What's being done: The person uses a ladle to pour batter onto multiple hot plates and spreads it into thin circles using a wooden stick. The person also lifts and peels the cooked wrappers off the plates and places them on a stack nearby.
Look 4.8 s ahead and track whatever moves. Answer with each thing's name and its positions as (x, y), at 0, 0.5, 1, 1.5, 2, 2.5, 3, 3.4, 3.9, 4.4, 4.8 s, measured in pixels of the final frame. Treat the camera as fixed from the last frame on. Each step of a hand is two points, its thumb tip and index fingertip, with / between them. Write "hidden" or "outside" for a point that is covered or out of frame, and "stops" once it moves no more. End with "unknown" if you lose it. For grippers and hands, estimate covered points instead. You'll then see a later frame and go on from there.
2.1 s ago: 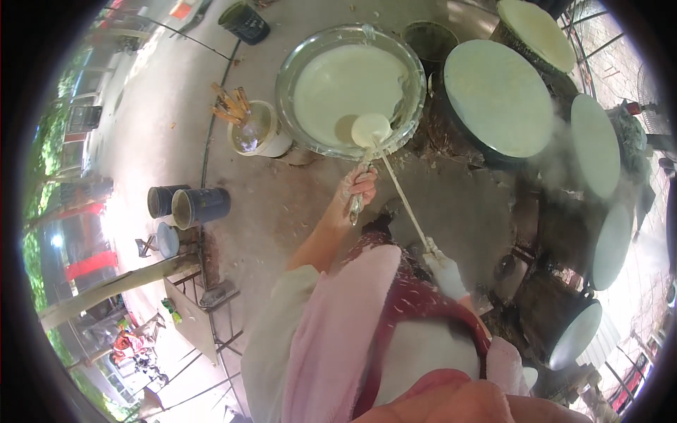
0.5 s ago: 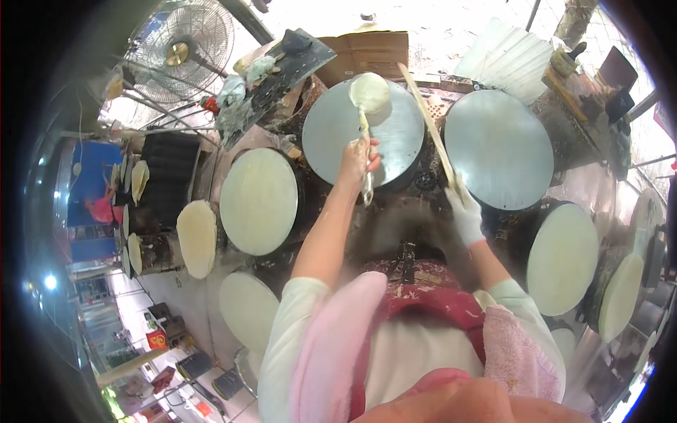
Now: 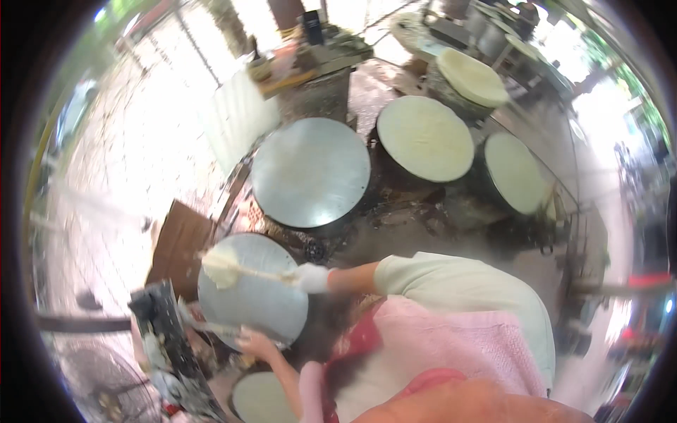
metal ladle: (215, 328) (215, 370) (255, 387) (272, 385) (287, 391) (256, 370) (307, 346) (267, 401) (292, 403) (300, 388) (295, 374)
long wooden stick: (257, 274) (246, 291) (235, 260) (241, 288) (253, 299) (242, 288) (287, 274) (268, 341) (275, 318) (263, 275) (253, 268)
left hand: (243, 327)/(240, 333) (255, 374)/(243, 372) (285, 385)/(288, 384) (301, 381)/(304, 380) (312, 386)/(319, 387) (283, 373)/(286, 378) (337, 367)/(337, 371) (306, 405)/(303, 403) (327, 405)/(327, 402) (340, 385)/(337, 383) (337, 376)/(336, 373)
right hand: (290, 280)/(286, 273) (283, 283)/(277, 281) (276, 246)/(271, 239) (278, 258)/(277, 257) (274, 251)/(274, 252) (260, 241)/(254, 243) (315, 252)/(303, 253) (294, 345)/(298, 340) (323, 310)/(323, 303) (312, 259)/(316, 252) (299, 248)/(286, 231)

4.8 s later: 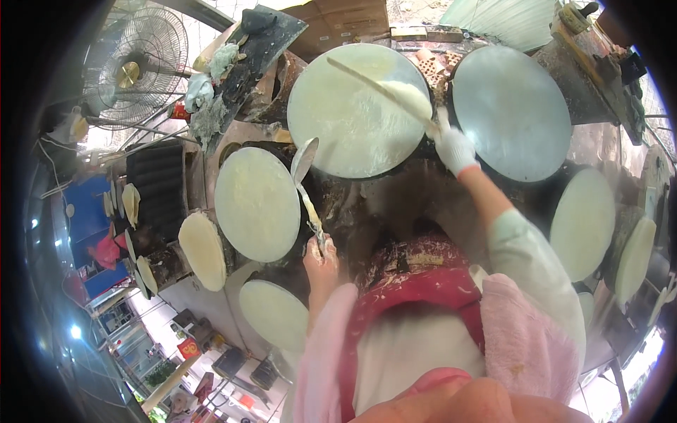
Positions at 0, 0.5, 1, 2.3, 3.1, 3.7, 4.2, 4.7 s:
metal ladle: (306, 198) (314, 181) (344, 77) (514, 86) (482, 64) (422, 83) (424, 111) (410, 139)
long wooden stick: (388, 95) (435, 105) (408, 116) (563, 138) (538, 121) (555, 128) (526, 109) (508, 119)
left hand: (328, 239)/(330, 237) (335, 222)/(336, 220) (350, 87)/(353, 97) (512, 95)/(508, 109) (475, 93)/(473, 96) (425, 126)/(423, 129) (431, 149)/(430, 155) (418, 171)/(417, 177)
right hand: (438, 132)/(446, 110) (443, 153)/(444, 138) (449, 164)/(447, 152) (545, 198)/(554, 188) (530, 170)/(532, 164) (560, 169)/(560, 163) (549, 158)/(543, 147) (551, 164)/(544, 153)

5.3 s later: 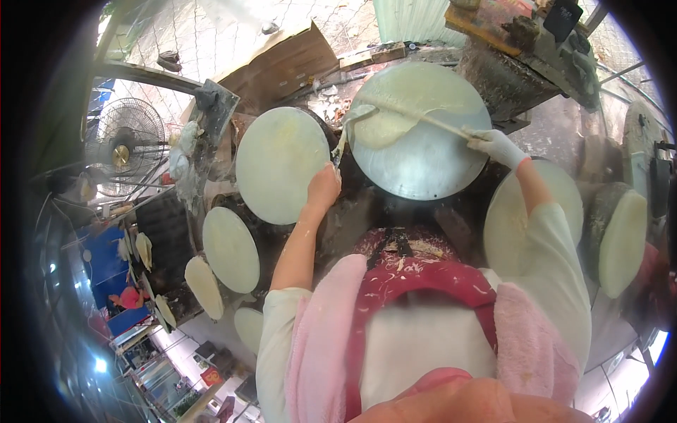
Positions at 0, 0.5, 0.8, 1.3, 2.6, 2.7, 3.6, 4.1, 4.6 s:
metal ladle: (343, 141) (357, 199) (300, 163) (293, 190) (324, 205) (326, 200) (409, 109) (378, 152) (353, 136)
long wooden stick: (421, 117) (441, 181) (377, 148) (411, 156) (438, 113) (485, 141) (461, 184) (429, 176) (426, 179)
left hand: (338, 171)/(332, 173) (350, 224)/(348, 218) (303, 204)/(306, 201) (302, 222)/(303, 224) (333, 238)/(334, 240) (334, 232)/(335, 233) (400, 124)/(402, 127) (385, 161)/(383, 164) (327, 140)/(341, 142)
right hand: (476, 142)/(472, 128) (442, 219)/(437, 216) (378, 183)/(383, 187) (418, 208)/(421, 208) (458, 172)/(469, 152) (472, 195)/(479, 184) (462, 234)/(467, 220) (432, 211)/(436, 201) (423, 214)/(429, 202)

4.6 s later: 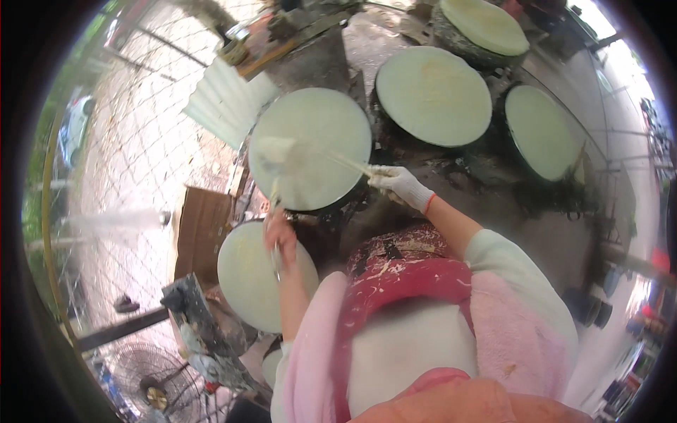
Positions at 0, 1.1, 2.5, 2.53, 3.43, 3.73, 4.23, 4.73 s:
metal ladle: (275, 192) (369, 129) (499, 126) (501, 127) (484, 176) (460, 199) (453, 244) (479, 268)
long wooden stick: (347, 162) (459, 56) (541, 88) (535, 90) (539, 119) (541, 105) outside (461, 44)
thin round wrapper with browned patch: (542, 132) (542, 132) (542, 132) (542, 132) (550, 146) (572, 142) (526, 10) (482, 23)
left hand: (265, 215)/(273, 203) (360, 163)/(383, 156) (502, 152)/(515, 149) (505, 153)/(517, 150) (486, 207)/(498, 198) (462, 230)/(472, 220) (463, 274)/(471, 260) (494, 296)/(499, 276)
right hand: (374, 180)/(369, 172) (475, 96)/(483, 80) (565, 138)/(567, 127) (563, 129)/(564, 118) (576, 130)/(571, 120) (599, 124)/(596, 110) outside (488, 42)/(483, 38)

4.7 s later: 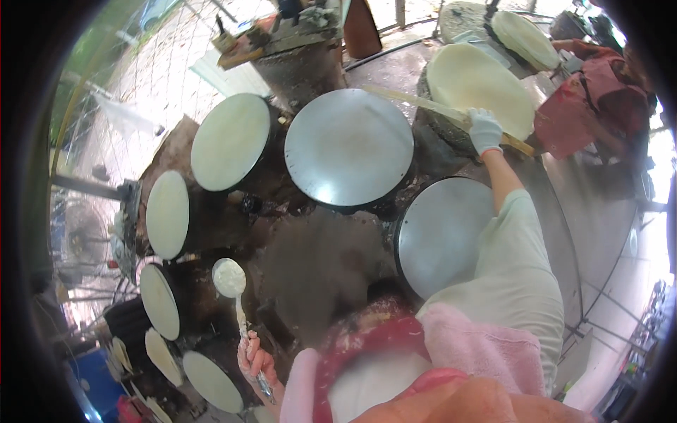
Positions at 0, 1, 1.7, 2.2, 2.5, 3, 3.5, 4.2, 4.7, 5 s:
metal ladle: (240, 315) outside outside outside outside (267, 392) (326, 186) (305, 113) (266, 136) (246, 146)
long wooden stick: (439, 109) (287, 377) (336, 413) (298, 419) (289, 378) (322, 311) (419, 196) (389, 159) (394, 159) (400, 161)
left hand: (240, 344)/(250, 335) outside outside/(331, 422) outside outside (268, 403)/(280, 403) (326, 202)/(333, 216) (302, 145)/(300, 137) (265, 169)/(263, 172) (251, 175)/(253, 180)
right hand: (476, 119)/(473, 113) (321, 387)/(310, 374) (357, 413)/(356, 403) (349, 420)/(334, 413) (337, 389)/(328, 377) (370, 350)/(373, 331) (420, 260)/(431, 246) (379, 208)/(395, 205) (390, 204)/(400, 199) (394, 196)/(402, 188)

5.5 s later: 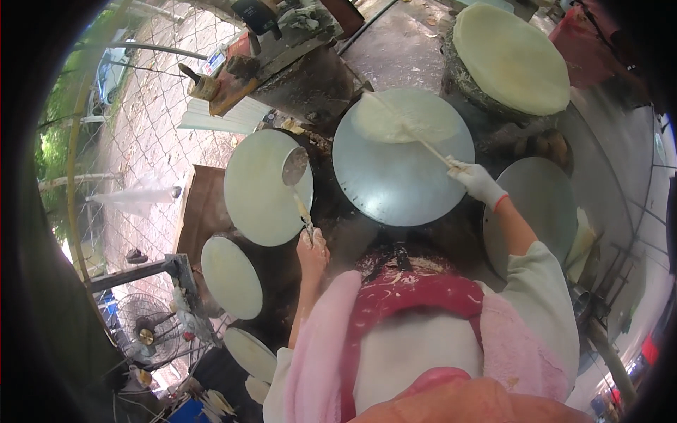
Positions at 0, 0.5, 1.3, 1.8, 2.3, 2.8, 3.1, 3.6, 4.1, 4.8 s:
metal ladle: (301, 207) (307, 227) (315, 198) (348, 217) (286, 201) (290, 235) (305, 244) (323, 246) (323, 245) (351, 200)
long wooden stick: (413, 133) (399, 155) (400, 168) (413, 183) (354, 180) (386, 195) (408, 206) (426, 199) (389, 114) (450, 176)
left hand: (318, 229)/(321, 234) (322, 244)/(324, 251) (327, 220)/(322, 226) (343, 250)/(337, 251) (297, 239)/(298, 236) (302, 262)/(304, 264) (321, 272)/(322, 276) (337, 273)/(338, 277) (336, 272)/(335, 276) (360, 225)/(358, 234)
right hand: (456, 172)/(455, 159) (456, 177)/(449, 165) (463, 173)/(455, 164) (470, 199)/(461, 186) (364, 216)/(367, 218) (403, 233)/(412, 233) (424, 233)/(429, 232) (445, 236)/(456, 221) (437, 171)/(443, 152) (467, 227)/(462, 218)

